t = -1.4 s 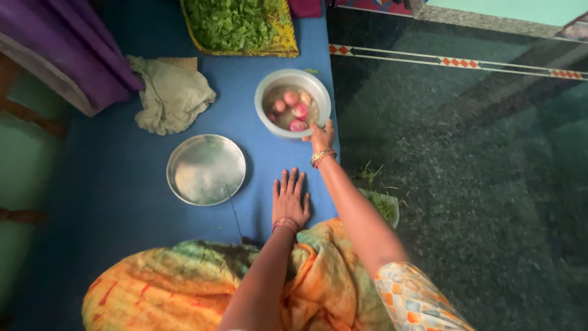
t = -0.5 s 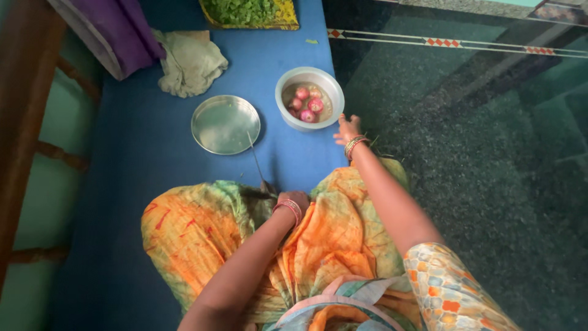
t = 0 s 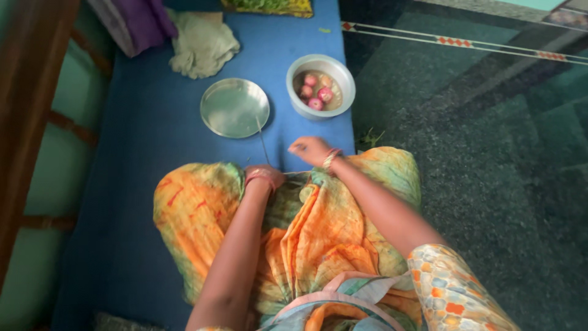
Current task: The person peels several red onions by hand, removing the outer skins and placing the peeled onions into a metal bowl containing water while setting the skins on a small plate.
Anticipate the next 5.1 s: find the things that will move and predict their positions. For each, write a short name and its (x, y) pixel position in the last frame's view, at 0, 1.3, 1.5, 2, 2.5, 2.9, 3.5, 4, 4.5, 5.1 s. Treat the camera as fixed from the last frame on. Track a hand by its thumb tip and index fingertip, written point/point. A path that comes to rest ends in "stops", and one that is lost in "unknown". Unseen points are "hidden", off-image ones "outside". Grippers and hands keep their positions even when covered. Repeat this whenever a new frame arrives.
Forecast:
aluminium bowl of onions in water: (320, 86) (320, 86) (320, 86) (320, 86) (320, 86) (320, 86) (312, 86) (307, 85) stops
round steel plate: (234, 108) (234, 108) (234, 108) (234, 108) (234, 108) (234, 108) (232, 115) (252, 122) stops
upright cutting blade with wooden base: (265, 150) (285, 149) (286, 153) (281, 144) (289, 159) (283, 157) (278, 154) (278, 154) (276, 156) (277, 159)
left hand: (280, 175)/(274, 172) (297, 184)/(283, 184) (293, 187)/(284, 188) (287, 186)/(284, 185) (296, 192)/(285, 193) (291, 187)/(275, 188) (258, 157)/(248, 147) (259, 157)/(251, 152) (277, 198)/(276, 198) (282, 192)/(262, 184)
right hand: (292, 151)/(293, 147) (326, 85)/(326, 86) (320, 93)/(316, 89) (280, 147)/(287, 149) (287, 172)/(297, 171) (320, 101)/(315, 99) (329, 94)/(325, 87) (328, 89)/(325, 79) (327, 95)/(327, 90) (329, 101)/(328, 94)

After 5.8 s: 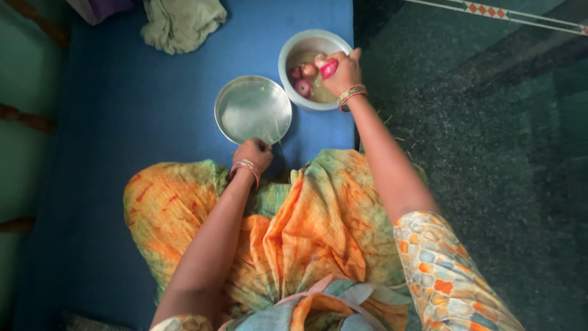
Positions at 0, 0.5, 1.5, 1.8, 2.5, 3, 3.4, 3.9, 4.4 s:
upright cutting blade with wooden base: (280, 147) (280, 147) (280, 147) (280, 147) (275, 147) (260, 137) (262, 130) stops
red onion: (329, 68) (328, 69) (335, 62) (326, 74) (340, 79) (341, 78) (333, 73) (293, 85) (262, 108)
left hand: (268, 151)/(266, 149) (344, 198)/(330, 177) (347, 191)/(319, 196) (325, 169)/(315, 163) (268, 113)/(271, 120) (244, 93)/(252, 99) (237, 101)/(242, 100) (251, 113)/(253, 113) (258, 110)/(256, 106)
right hand: (323, 75)/(329, 61) (319, 79)/(328, 61) (325, 66)/(334, 43) (313, 77)/(324, 58) (329, 82)/(342, 65) (328, 83)/(342, 65) (323, 74)/(336, 51) (289, 97)/(294, 75) (267, 110)/(266, 95)

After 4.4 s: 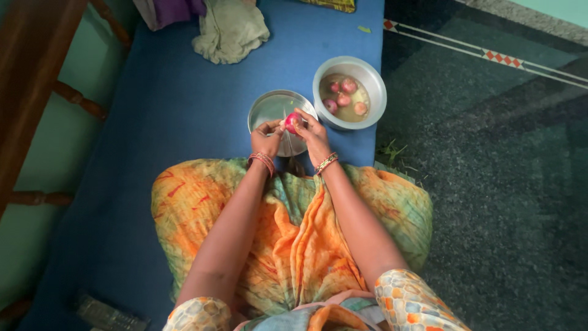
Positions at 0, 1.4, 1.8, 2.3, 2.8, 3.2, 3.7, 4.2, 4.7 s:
red onion: (294, 122) (297, 123) (297, 124) (294, 125) (293, 124) (296, 135) (295, 134) (305, 126) (299, 125)
left hand: (285, 123)/(283, 120) (283, 132)/(281, 134) (278, 130)/(282, 126) (288, 127)/(284, 125) (287, 126)/(285, 122) (290, 136)/(284, 133) (286, 136)/(283, 137) (272, 134)/(278, 132) (291, 131)/(283, 120)
right hand: (295, 125)/(295, 110) (296, 123)/(300, 114) (305, 124)/(301, 120) (300, 128)/(298, 114) (290, 129)/(295, 111) (294, 140)/(297, 124) (292, 136)/(294, 124) (316, 123)/(308, 115) (298, 129)/(300, 114)

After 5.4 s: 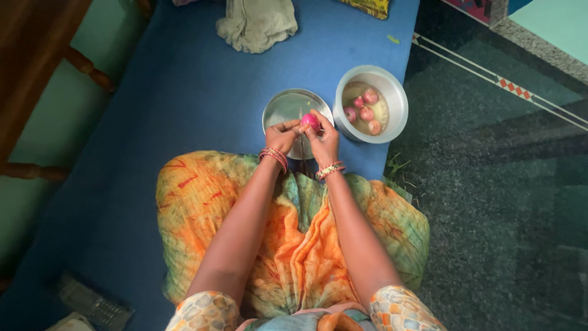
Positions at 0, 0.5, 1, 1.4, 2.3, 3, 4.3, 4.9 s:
red onion: (310, 122) (309, 129) (311, 121) (333, 120) (326, 139) (342, 142) (338, 145) (338, 144)
left hand: (305, 126)/(300, 122) (305, 126)/(298, 125) (308, 131)/(302, 133) (317, 145)/(318, 142) (314, 128)/(312, 129) (301, 127)/(315, 130) (323, 138)/(326, 138) (324, 134)/(322, 137)
right hand: (306, 127)/(312, 112) (307, 130)/(309, 120) (312, 125)/(317, 112) (338, 123)/(338, 105) (317, 148)/(335, 128) (352, 151)/(350, 126) (339, 150)/(346, 128) (333, 149)/(346, 128)

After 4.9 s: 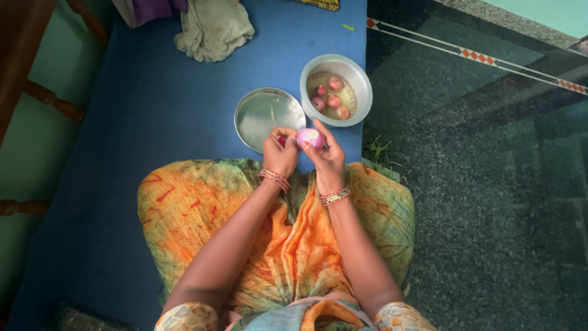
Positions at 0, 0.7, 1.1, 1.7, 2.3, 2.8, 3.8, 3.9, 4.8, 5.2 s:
bunch of onion skins: (282, 141) (283, 144) (279, 139) (292, 142) (294, 137) (288, 135) (292, 144) (291, 142) (287, 140) (292, 144)
left hand: (297, 132)/(296, 135) (301, 134)/(300, 137) (290, 128)/(291, 132) (305, 138)/(304, 138) (292, 134)/(297, 126) (298, 131)/(300, 130) (307, 141)/(296, 150) (305, 142)/(297, 148) (301, 145)/(293, 147) (301, 142)/(299, 149)
right hand: (305, 144)/(315, 122) (306, 141)/(309, 128) (318, 146)/(308, 131) (307, 143)/(320, 127) (317, 142)/(307, 130) (330, 136)/(317, 124) (317, 144)/(319, 129) stops

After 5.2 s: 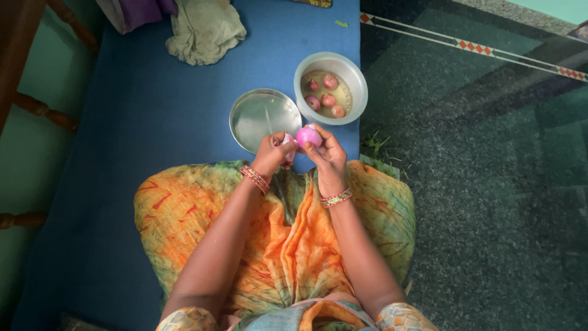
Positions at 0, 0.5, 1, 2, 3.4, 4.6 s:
red onion: (309, 138) (311, 137) (296, 130) (267, 127) stops
bunch of onion skins: (288, 144) (274, 140) (260, 144) (260, 138) (410, 156) hidden
left hand: (296, 142)/(295, 149) (281, 136)/(283, 140) (258, 129)/(259, 121) (249, 118)/(263, 123) (383, 133)/(380, 138) (243, 105)/(242, 100)
right hand: (308, 144)/(312, 127) (326, 136)/(316, 123) (291, 131)/(295, 120) (286, 134)/(286, 132) (409, 160)/(412, 152) (411, 140)/(409, 153)

